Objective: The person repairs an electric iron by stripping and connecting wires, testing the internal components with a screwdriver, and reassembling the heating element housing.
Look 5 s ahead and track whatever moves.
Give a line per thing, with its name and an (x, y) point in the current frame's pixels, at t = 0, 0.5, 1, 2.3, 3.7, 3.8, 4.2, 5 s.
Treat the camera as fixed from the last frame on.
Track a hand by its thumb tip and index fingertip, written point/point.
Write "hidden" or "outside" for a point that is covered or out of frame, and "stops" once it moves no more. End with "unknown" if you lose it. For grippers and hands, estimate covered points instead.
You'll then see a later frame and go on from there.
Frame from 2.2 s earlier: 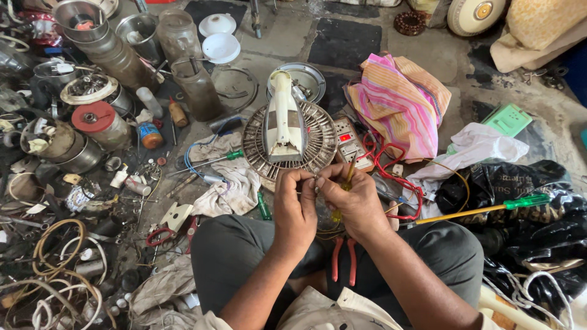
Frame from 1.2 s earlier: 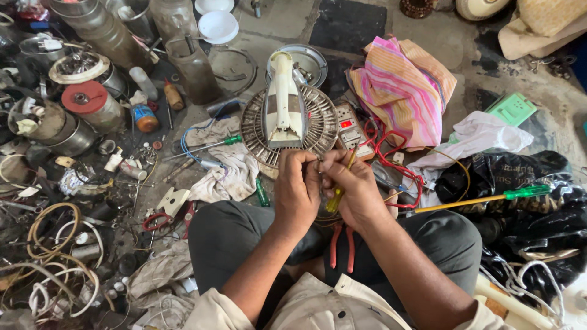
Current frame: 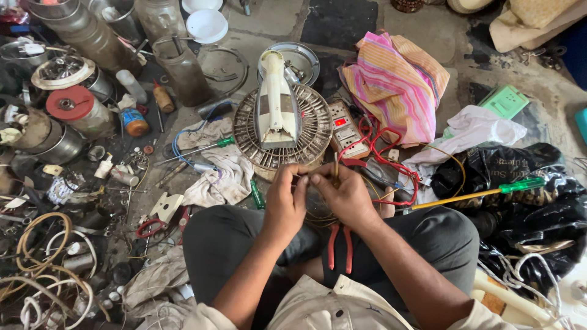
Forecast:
small yellow screwdriver: (336, 178) (328, 194) (328, 199) (341, 152) (394, 184) (398, 186) (399, 186) (404, 187)
soldering iron with red cord: (377, 174) (377, 174) (377, 174) (377, 174) (377, 174) (377, 174) (377, 174) (388, 166)
thin yellow wire: (318, 215) (314, 205) (307, 189) (320, 199) stops
left hand: (306, 177)/(305, 171) (301, 194)/(301, 188) (301, 202)/(302, 198) (267, 184)/(262, 179) (283, 190)/(278, 183) (284, 191)/(280, 186) (363, 170)/(364, 162) (363, 193)/(364, 188)
right hand: (314, 178)/(315, 176) (306, 196)/(307, 195) (304, 201)/(307, 200) (323, 157)/(328, 157) (365, 192)/(365, 185) (369, 198)/(368, 193) (364, 202)/(363, 191) (399, 151)/(394, 156)

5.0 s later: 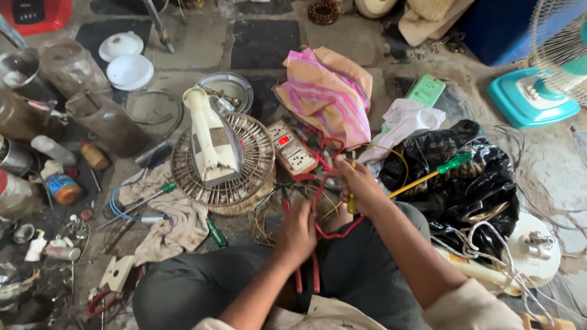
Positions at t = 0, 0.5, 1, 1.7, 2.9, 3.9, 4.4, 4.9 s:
small yellow screwdriver: (351, 196) (348, 208) (345, 221) hidden (330, 199) (287, 243) (250, 239) (250, 239)
soldering iron with red cord: (331, 180) (329, 182) (331, 185) (304, 170) (305, 194) (229, 205) (190, 243) (207, 235)
left hand: (313, 213)/(313, 207) (310, 265)/(316, 251) (315, 272)/(319, 259) (303, 178)/(310, 165) (282, 194)/(287, 177) (178, 174)/(188, 172) (179, 224)/(179, 207) (198, 217)/(201, 213)
right hand: (338, 163)/(336, 167) (344, 163)/(351, 157) (331, 190)/(333, 188) (323, 188)/(321, 177) (308, 161)/(307, 159) (278, 191)/(274, 198) (287, 212)/(290, 183) (276, 215)/(296, 185)

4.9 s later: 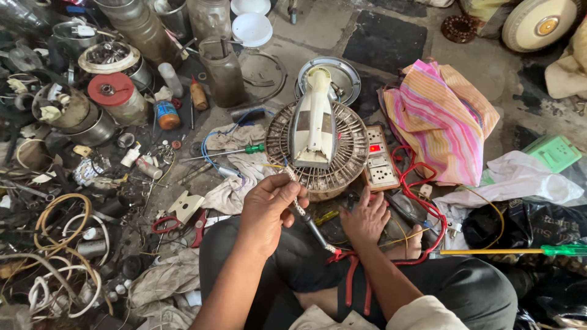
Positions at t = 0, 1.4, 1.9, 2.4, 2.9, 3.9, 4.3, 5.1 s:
soldering iron with red cord: (299, 206) (371, 213) (365, 212) (363, 212) (364, 213) (378, 203) (358, 202) (364, 203)
red-handled wire cutter: hidden (413, 209) (400, 213) (405, 213) (410, 215) (422, 163) (425, 194) (409, 215)
left hand: (293, 186)/(293, 182) (373, 186)/(378, 176) (365, 184)/(371, 172) (364, 185)/(369, 171) (363, 187)/(369, 174) (379, 198)/(382, 194) (362, 185)/(364, 186) (366, 188)/(363, 188)
right hand: (340, 208)/(370, 189) (385, 220)/(399, 202) (388, 231)/(411, 173) (398, 231)/(415, 179) (402, 231)/(414, 177) (395, 181)/(399, 161) (400, 198)/(409, 173) (399, 223)/(414, 179)

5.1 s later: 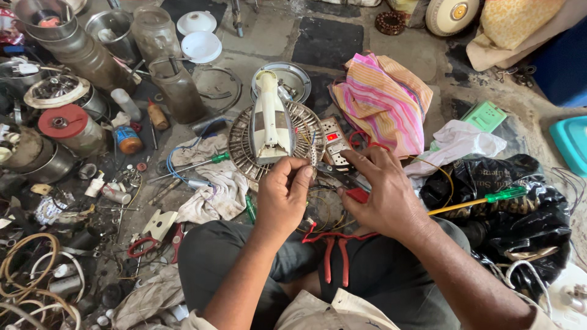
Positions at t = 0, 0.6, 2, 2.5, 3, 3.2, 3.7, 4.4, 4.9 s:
soldering iron with red cord: (311, 182) (310, 182) (310, 173) (297, 178) (308, 170) (301, 173) (303, 178) (310, 174) (307, 175)
red-handled wire cutter: (347, 182) (347, 185) (338, 188) (361, 164) (328, 183) (335, 193) (333, 193) (337, 191) (332, 188)
left hand: (310, 168)/(309, 169) (310, 170)/(306, 168) (308, 173)/(305, 167) (295, 171)/(297, 168) (314, 170)/(322, 167) (298, 170)/(304, 174) (304, 173)/(303, 173) stops
right hand: (345, 193)/(349, 153) (342, 194)/(345, 154) (334, 202)/(331, 180) (338, 174)/(338, 159) (316, 185)/(312, 171) (329, 203)/(331, 162) (330, 208)/(329, 172) (336, 205)/(328, 169) (342, 202)/(331, 153)

